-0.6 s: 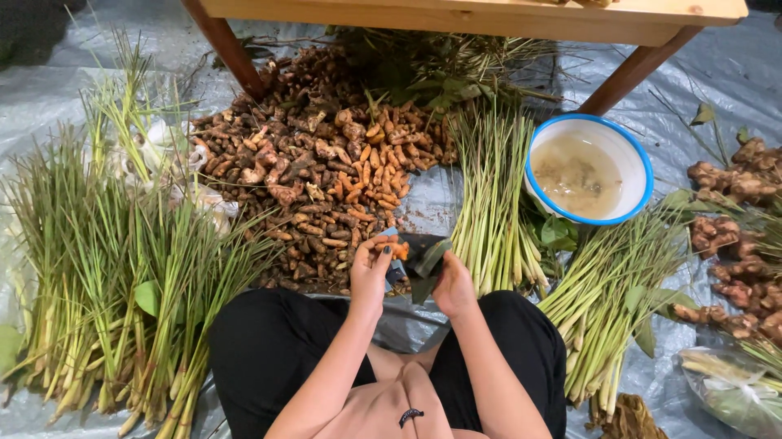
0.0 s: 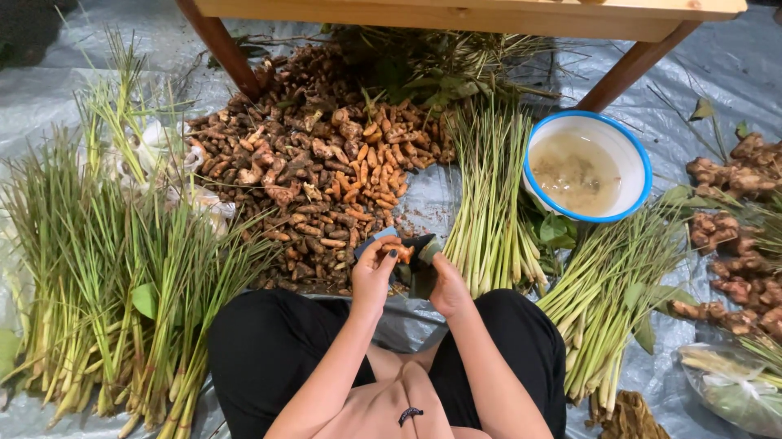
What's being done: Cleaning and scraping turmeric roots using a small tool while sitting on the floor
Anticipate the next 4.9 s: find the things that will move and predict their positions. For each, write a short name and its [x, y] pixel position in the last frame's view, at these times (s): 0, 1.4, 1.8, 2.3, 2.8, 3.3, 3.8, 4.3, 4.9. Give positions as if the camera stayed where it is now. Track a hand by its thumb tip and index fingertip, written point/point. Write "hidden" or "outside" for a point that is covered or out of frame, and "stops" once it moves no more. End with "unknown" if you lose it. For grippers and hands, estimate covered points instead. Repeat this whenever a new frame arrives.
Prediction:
small orange turmeric root: [400, 251] [411, 261] [399, 255] [409, 262] [415, 263] [406, 256] [408, 255] [407, 257] [414, 264]
left hand: [395, 252]/[395, 238] [407, 261]/[408, 251] [405, 258]/[401, 250] [412, 267]/[414, 261] [408, 261]/[411, 248] [399, 255]/[397, 239] [408, 263]/[406, 254] [396, 257]/[402, 264] [415, 265]/[416, 269]
right hand: [432, 252]/[423, 249] [438, 249]/[432, 252] [407, 270]/[413, 254] [415, 266]/[416, 258] [428, 251]/[429, 259] [415, 269]/[418, 258] [423, 264]/[428, 254] [424, 252]/[424, 241] [427, 258]/[425, 248]

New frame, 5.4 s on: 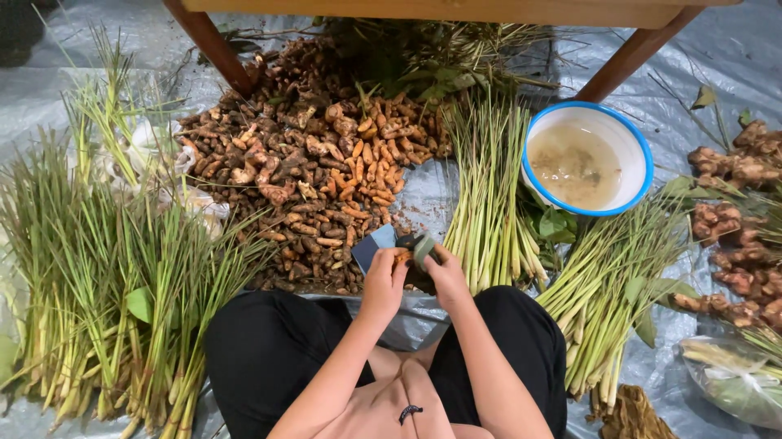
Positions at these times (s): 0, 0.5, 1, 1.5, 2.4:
right hand: [418, 247]/[418, 240] [423, 257]/[419, 257] [413, 255]/[413, 247] [409, 260]/[411, 247] [426, 246]/[423, 249]

